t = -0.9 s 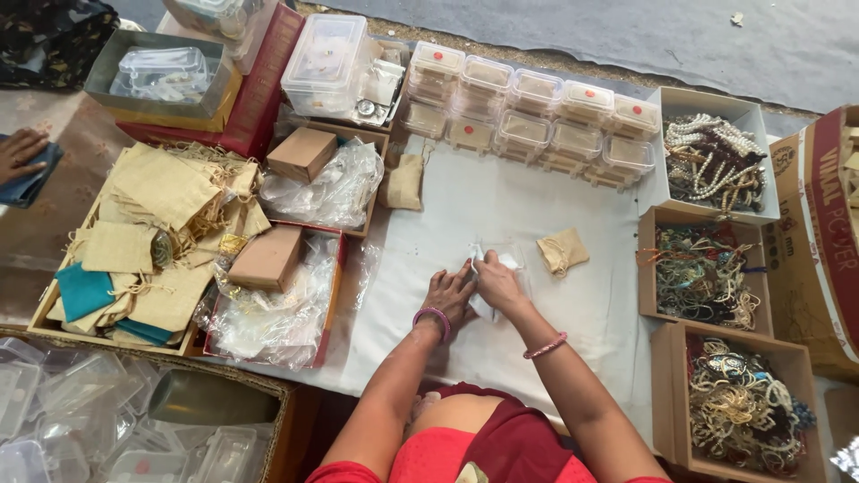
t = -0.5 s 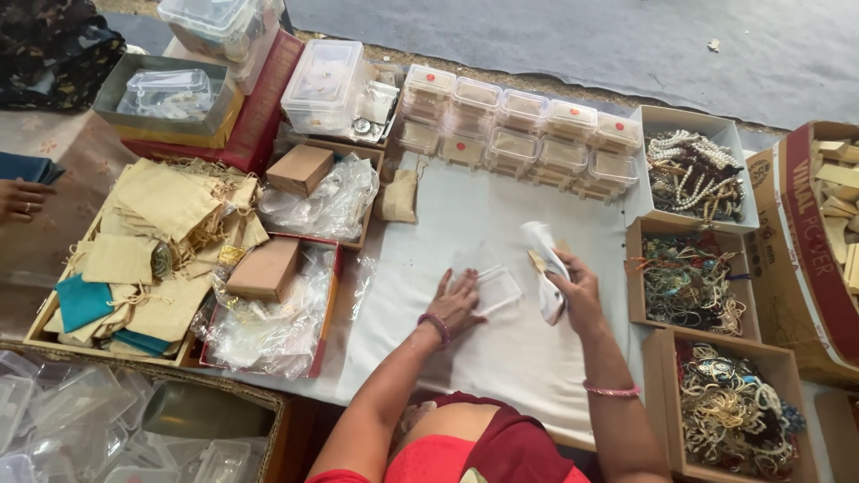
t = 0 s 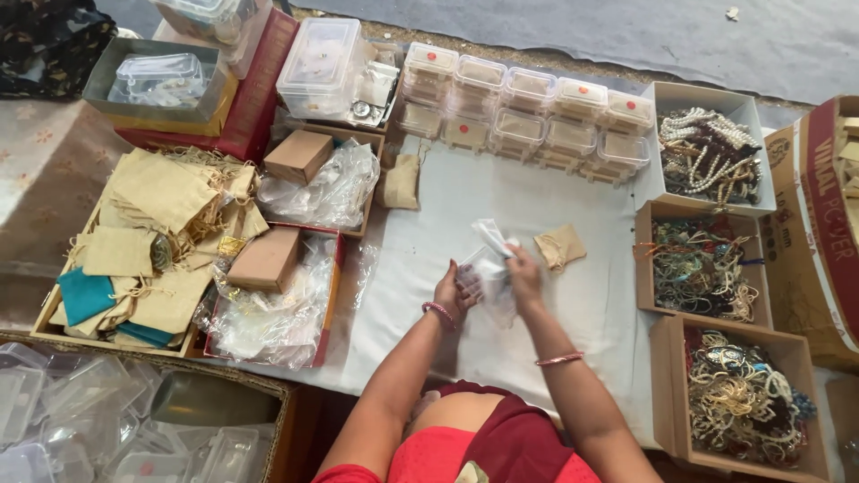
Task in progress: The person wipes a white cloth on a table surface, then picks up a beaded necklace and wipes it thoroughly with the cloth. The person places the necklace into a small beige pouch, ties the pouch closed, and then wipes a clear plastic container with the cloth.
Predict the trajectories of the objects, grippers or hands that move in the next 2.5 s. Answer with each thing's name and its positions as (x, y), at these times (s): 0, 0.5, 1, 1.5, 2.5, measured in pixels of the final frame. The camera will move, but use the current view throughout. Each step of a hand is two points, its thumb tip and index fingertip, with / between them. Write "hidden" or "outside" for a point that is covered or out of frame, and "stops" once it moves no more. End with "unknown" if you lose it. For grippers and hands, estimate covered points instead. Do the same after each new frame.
white cloth: (494, 258) (497, 240) (474, 248) (492, 270) (503, 261)
left hand: (448, 260)/(470, 266) (443, 261)/(471, 266) (447, 262)/(469, 257) (449, 261)/(453, 261) (458, 263)/(463, 260)
right hand: (505, 259)/(502, 245) (470, 256)/(488, 230) (449, 290)/(459, 256) (461, 328)/(473, 287) (488, 299)/(505, 267)

